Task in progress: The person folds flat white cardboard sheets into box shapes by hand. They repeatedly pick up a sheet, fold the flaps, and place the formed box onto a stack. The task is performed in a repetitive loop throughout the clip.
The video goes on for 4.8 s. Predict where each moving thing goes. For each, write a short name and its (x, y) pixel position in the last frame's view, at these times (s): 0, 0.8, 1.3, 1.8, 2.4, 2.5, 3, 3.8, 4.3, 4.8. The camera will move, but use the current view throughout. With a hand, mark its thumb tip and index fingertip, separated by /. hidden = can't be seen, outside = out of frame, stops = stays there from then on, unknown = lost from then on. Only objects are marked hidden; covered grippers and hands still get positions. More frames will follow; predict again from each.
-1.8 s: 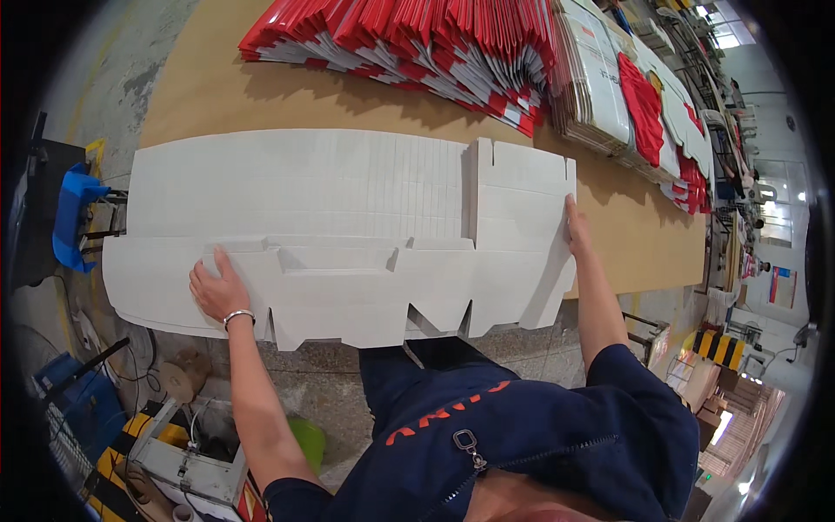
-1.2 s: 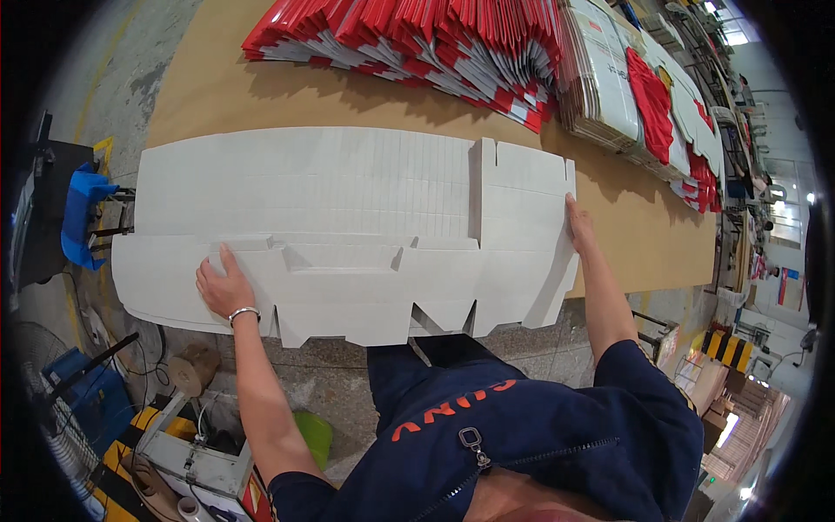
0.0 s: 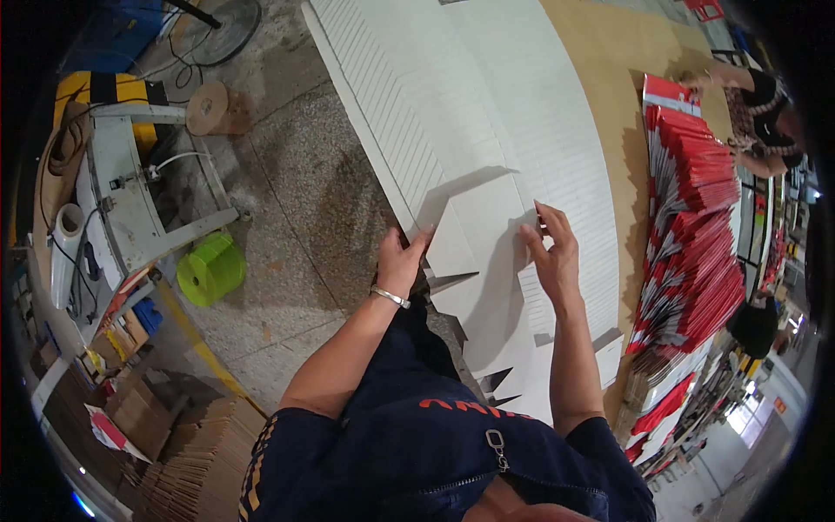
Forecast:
stack of white die-cut cardboard box blanks: (501, 300) (500, 291) (501, 290) (500, 299) (514, 311) (513, 309) (498, 315) (496, 329) (506, 329) (496, 333)
left hand: (426, 230)/(416, 230) (432, 236)/(421, 235) (431, 239)/(421, 232) (410, 240)/(402, 233) (431, 199)/(425, 159) (450, 197)/(446, 158) (448, 175)/(432, 156) (442, 155)/(433, 144) (458, 144)/(443, 133) (424, 154)/(452, 154)
right hand: (529, 228)/(538, 204) (526, 225)/(538, 199) (527, 233)/(540, 221) (512, 220)/(517, 214) (526, 187)/(504, 195) (528, 188)/(504, 195) (533, 193)/(525, 190) (547, 398)/(550, 408) (549, 398)/(556, 409) (496, 375)/(529, 354)

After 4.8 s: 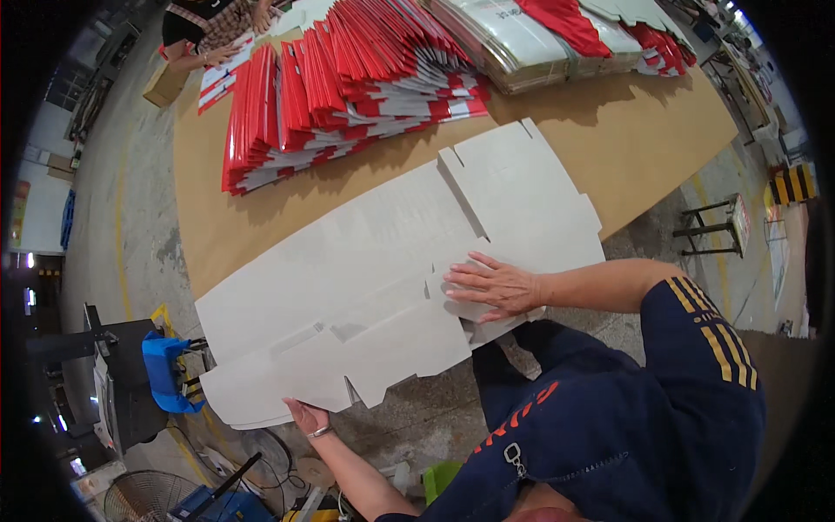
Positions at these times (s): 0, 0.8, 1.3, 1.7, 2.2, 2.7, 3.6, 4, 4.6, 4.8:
stack of white die-cut cardboard box blanks: (431, 329) (458, 325) (458, 327) (436, 324) (444, 322) (494, 300) (446, 320) (462, 311) (541, 289) (474, 309)
left hand: (283, 399)/(291, 372) (434, 372)/(402, 363) (397, 437)/(354, 390) (300, 413)/(299, 387) (324, 409)/(304, 395) (612, 289)/(607, 245) (345, 391)/(331, 380) (397, 397)/(361, 399) (611, 309)/(600, 264) (506, 415)/(441, 369)
right hand: (483, 322)/(452, 293) (480, 317)/(453, 293) (489, 311)/(460, 287) (496, 309)/(466, 285) (494, 308)/(466, 283) (501, 301)/(475, 276) (514, 298)/(485, 274) (514, 294)/(487, 276) unknown

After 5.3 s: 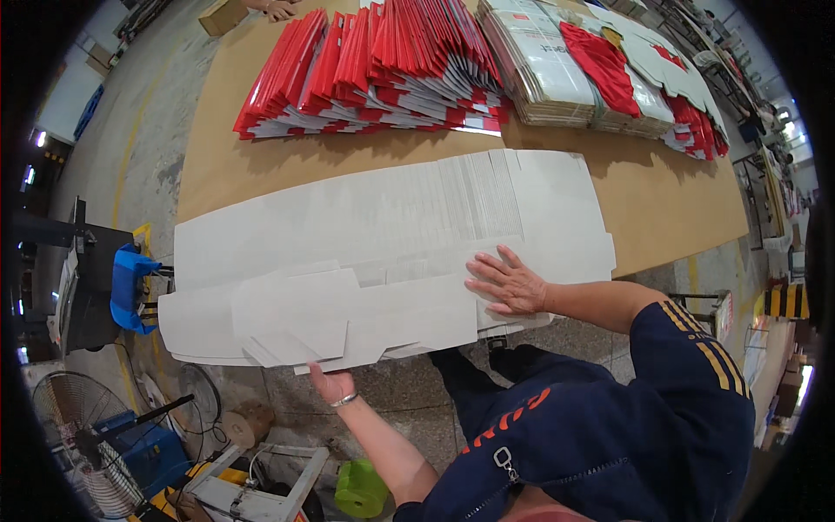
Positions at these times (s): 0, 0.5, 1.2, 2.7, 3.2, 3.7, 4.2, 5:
stack of white die-cut cardboard box blanks: (411, 311) (420, 303) (425, 298) (517, 294) (426, 306) (424, 305) (496, 294) (418, 296)
left hand: (309, 362)/(304, 339) (374, 360)/(347, 346) (414, 385)/(369, 351) (557, 346)/(568, 315) (311, 362)/(309, 334) (323, 345)/(315, 336) (581, 347)/(602, 311) (324, 335)/(319, 322)

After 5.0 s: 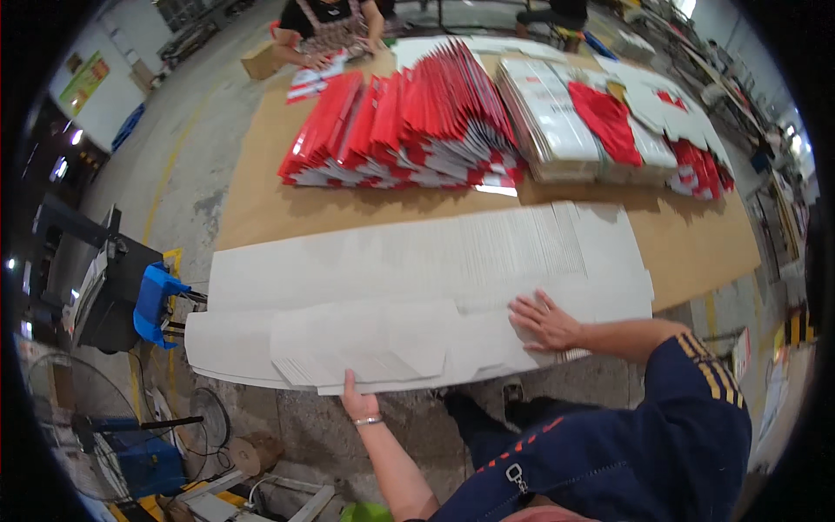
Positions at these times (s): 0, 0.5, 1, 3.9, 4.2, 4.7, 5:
stack of white die-cut cardboard box blanks: (437, 339) (502, 335) (479, 334) (440, 342) (441, 337) (457, 340) (461, 341)
left hand: (347, 368)/(344, 358) (481, 389)/(476, 364) (474, 401)/(446, 373) (360, 372)/(345, 373) (342, 368)/(337, 363) stops

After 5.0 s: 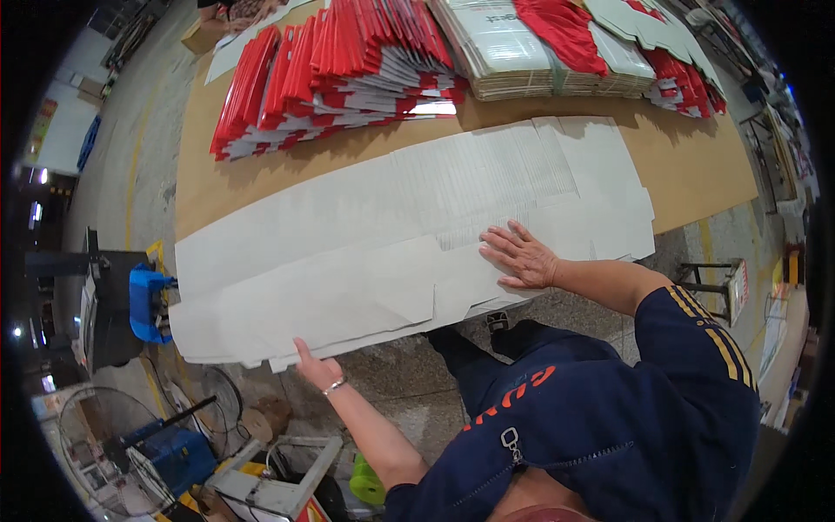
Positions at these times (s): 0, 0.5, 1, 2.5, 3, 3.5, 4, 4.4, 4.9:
stack of white die-cut cardboard box blanks: (411, 287) (407, 288) (358, 297) (299, 310) (296, 306) (306, 309) (312, 310) (318, 311) (321, 309)
left hand: (299, 336)/(299, 332) (300, 335)/(301, 329) (282, 349)/(288, 328) (266, 337)/(275, 338) (266, 336)/(272, 343) (267, 336)/(272, 346) (271, 337)/(279, 343) (280, 335)/(284, 339) (287, 332)/(292, 334)
right hand: (503, 281)/(484, 248) (505, 280)/(487, 246) (514, 272)/(491, 242) (260, 282)/(271, 278) (260, 277)/(270, 271) (268, 280)/(281, 273) (271, 279)/(285, 273) (273, 277)/(282, 266) (289, 270)/(295, 259)

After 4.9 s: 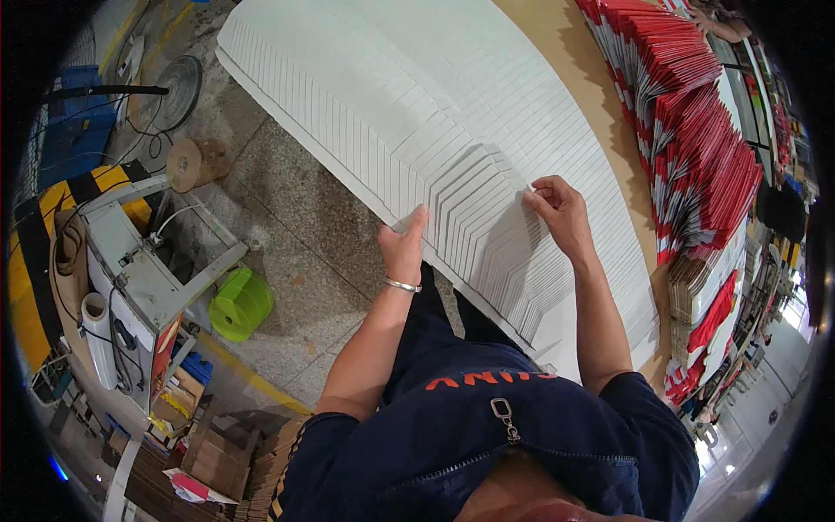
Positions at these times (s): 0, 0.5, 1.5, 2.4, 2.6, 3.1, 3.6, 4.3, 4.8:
stack of white die-cut cardboard box blanks: (504, 261) (507, 260) (512, 269) (515, 276) (515, 277) (517, 279) (520, 279) stops
left hand: (424, 208)/(409, 200) (421, 209)/(402, 201) (435, 219)/(410, 204) (449, 234)/(426, 220) (452, 235)/(436, 224) (448, 234)/(433, 224) (448, 233)/(430, 221) (453, 239)/(432, 223) (456, 239)/(436, 225)
right hand: (527, 195)/(532, 188) (510, 194)/(521, 205) (525, 215)/(532, 217) (524, 209)/(527, 213) (529, 209)/(533, 212) (534, 214)/(536, 220) (543, 221)/(544, 221) stops

